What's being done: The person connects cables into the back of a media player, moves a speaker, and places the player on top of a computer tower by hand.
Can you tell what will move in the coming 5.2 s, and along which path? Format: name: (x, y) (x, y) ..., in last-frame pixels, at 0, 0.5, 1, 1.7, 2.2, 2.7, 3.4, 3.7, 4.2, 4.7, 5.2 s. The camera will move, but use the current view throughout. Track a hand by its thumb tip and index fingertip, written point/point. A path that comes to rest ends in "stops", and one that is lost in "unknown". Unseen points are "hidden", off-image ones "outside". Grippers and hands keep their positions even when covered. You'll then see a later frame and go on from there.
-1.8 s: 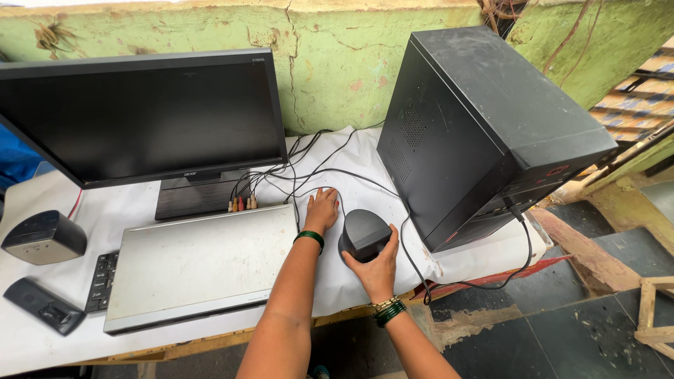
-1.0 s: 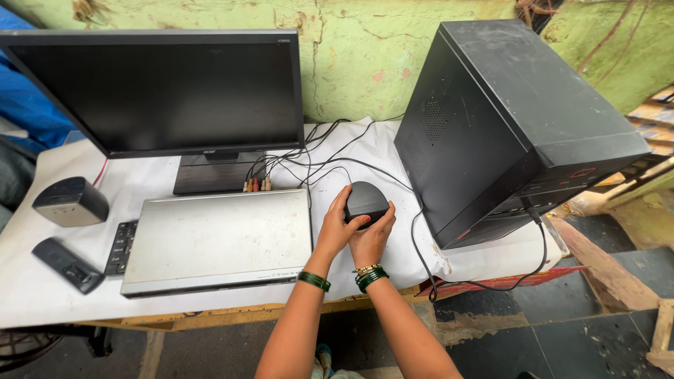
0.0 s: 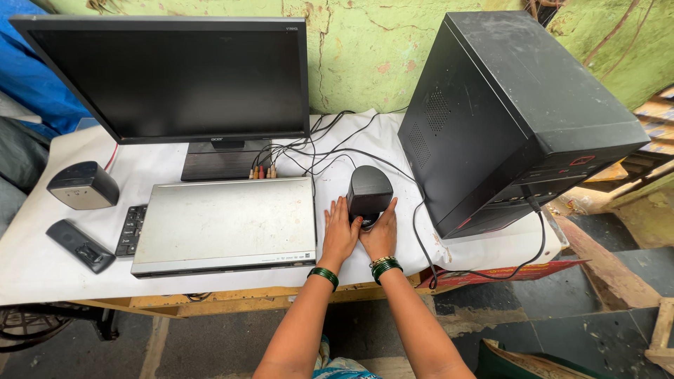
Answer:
left hand: (360, 215)/(342, 196) (364, 222)/(341, 203) (363, 223)/(342, 204) (363, 233)/(342, 212) (361, 246)/(346, 225) (301, 246)/(305, 227) (230, 250)/(208, 215) (219, 274)/(226, 228) (213, 274)/(229, 230) (213, 283)/(224, 236) (236, 234)/(229, 207)
right hand: (355, 218)/(399, 199) (360, 221)/(399, 204) (362, 225)/(385, 211) (356, 231)/(386, 214) (357, 241)/(379, 224) (311, 235)/(337, 211) (227, 263)/(248, 224) (237, 275)/(244, 227) (246, 276)/(247, 231) (244, 284)/(247, 236) (249, 229)/(259, 213)

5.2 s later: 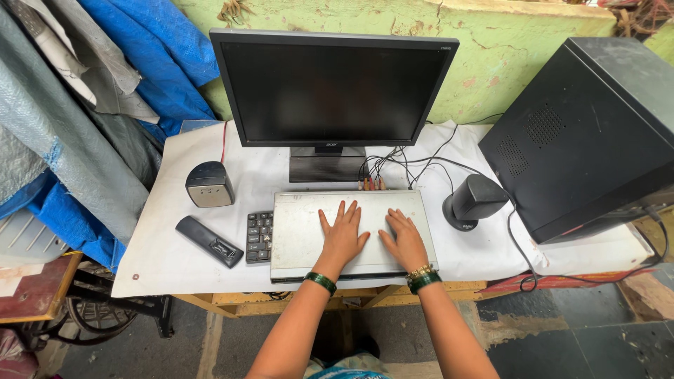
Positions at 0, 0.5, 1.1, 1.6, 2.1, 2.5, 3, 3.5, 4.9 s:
left hand: (368, 236)/(358, 210) (371, 194)/(362, 185) (369, 181)/(364, 185) (373, 179)/(364, 189) (370, 176)/(361, 186) (370, 176)/(363, 180) (376, 177)/(369, 184) (372, 188)/(364, 194) (369, 191)/(365, 194)
right hand: (381, 232)/(387, 217) (387, 192)/(391, 185) (378, 182)/(385, 189) (381, 182)/(386, 185) (381, 177)/(387, 185) (382, 176)/(385, 186) (390, 179)/(392, 187) (385, 189)/(389, 194) (387, 186)/(388, 195)

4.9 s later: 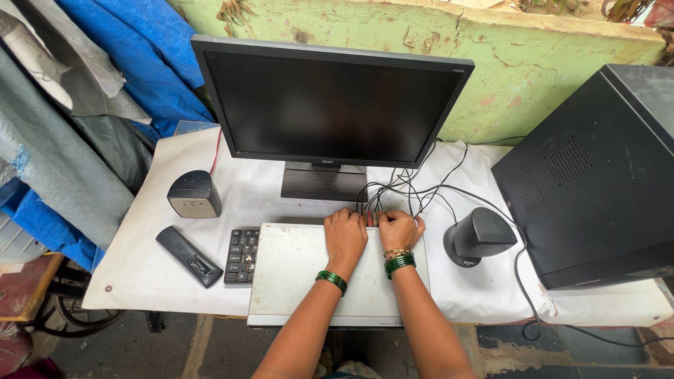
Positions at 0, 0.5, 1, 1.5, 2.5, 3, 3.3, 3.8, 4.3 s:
left hand: (361, 217)/(357, 220) (362, 217)/(357, 219) (359, 217)/(356, 218) (362, 219)/(365, 216) (372, 220)/(366, 225) (370, 217)/(365, 219) (373, 215)/(365, 221) (376, 211)/(365, 212) (372, 216)/(364, 211)
right hand: (382, 212)/(383, 221) (379, 211)/(381, 216) (376, 192)/(380, 201) (388, 203)/(392, 206) (381, 214)/(384, 218) stops

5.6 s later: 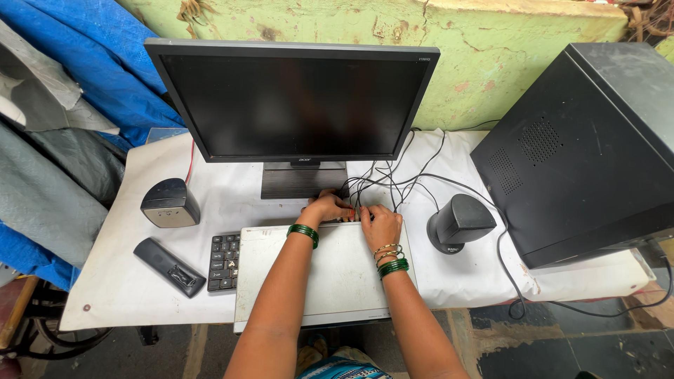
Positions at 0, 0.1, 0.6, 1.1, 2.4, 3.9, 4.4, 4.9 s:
left hand: (354, 213)/(348, 210) (356, 214)/(347, 210) (358, 214)/(346, 213) (358, 219)/(348, 214) (360, 216)/(346, 215) (342, 192)/(343, 191) (348, 200)/(355, 198) (360, 205)/(357, 210)

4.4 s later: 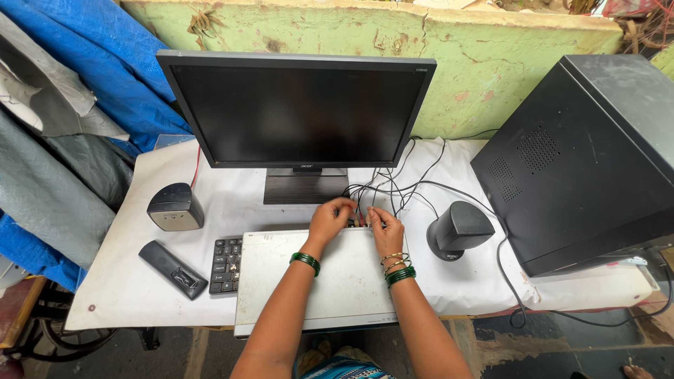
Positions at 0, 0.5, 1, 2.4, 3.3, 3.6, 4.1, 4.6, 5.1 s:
left hand: (347, 205)/(354, 204) (358, 211)/(356, 216) (353, 209)/(354, 223) (359, 208)/(354, 210) (359, 205)/(354, 210) (360, 205)/(354, 208) (361, 206)/(355, 208) (363, 207)/(357, 208) (362, 211)/(357, 211)
right hand: (370, 211)/(370, 209) (366, 223)/(357, 212) (359, 218)/(358, 224) (372, 210)/(372, 201) (371, 207)/(371, 208) stops

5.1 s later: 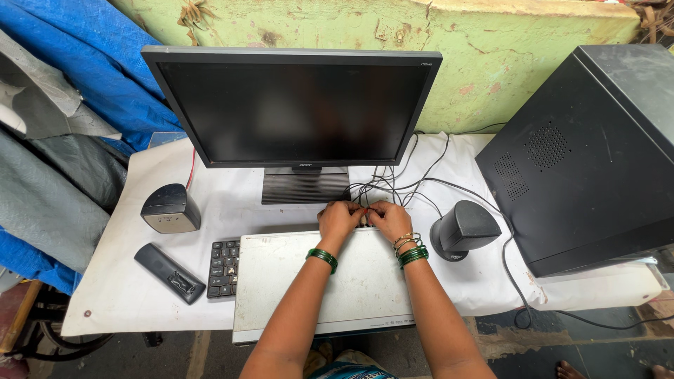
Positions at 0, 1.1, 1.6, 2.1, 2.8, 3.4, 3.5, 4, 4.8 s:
left hand: (364, 211)/(358, 211) (365, 218)/(361, 213) (364, 216)/(360, 212) (365, 220)/(362, 214) (348, 216)/(350, 188) (346, 218)/(331, 199) (347, 219)/(333, 198) (349, 221)/(335, 197) (347, 224)/(334, 197)
right hand: (372, 213)/(371, 209) (371, 210)/(371, 207) (371, 212)/(370, 210) (370, 214)/(371, 214) (364, 206)/(367, 204) (363, 213)/(364, 207) (363, 213)/(365, 209) (357, 212)/(363, 214) (363, 215)/(361, 214)

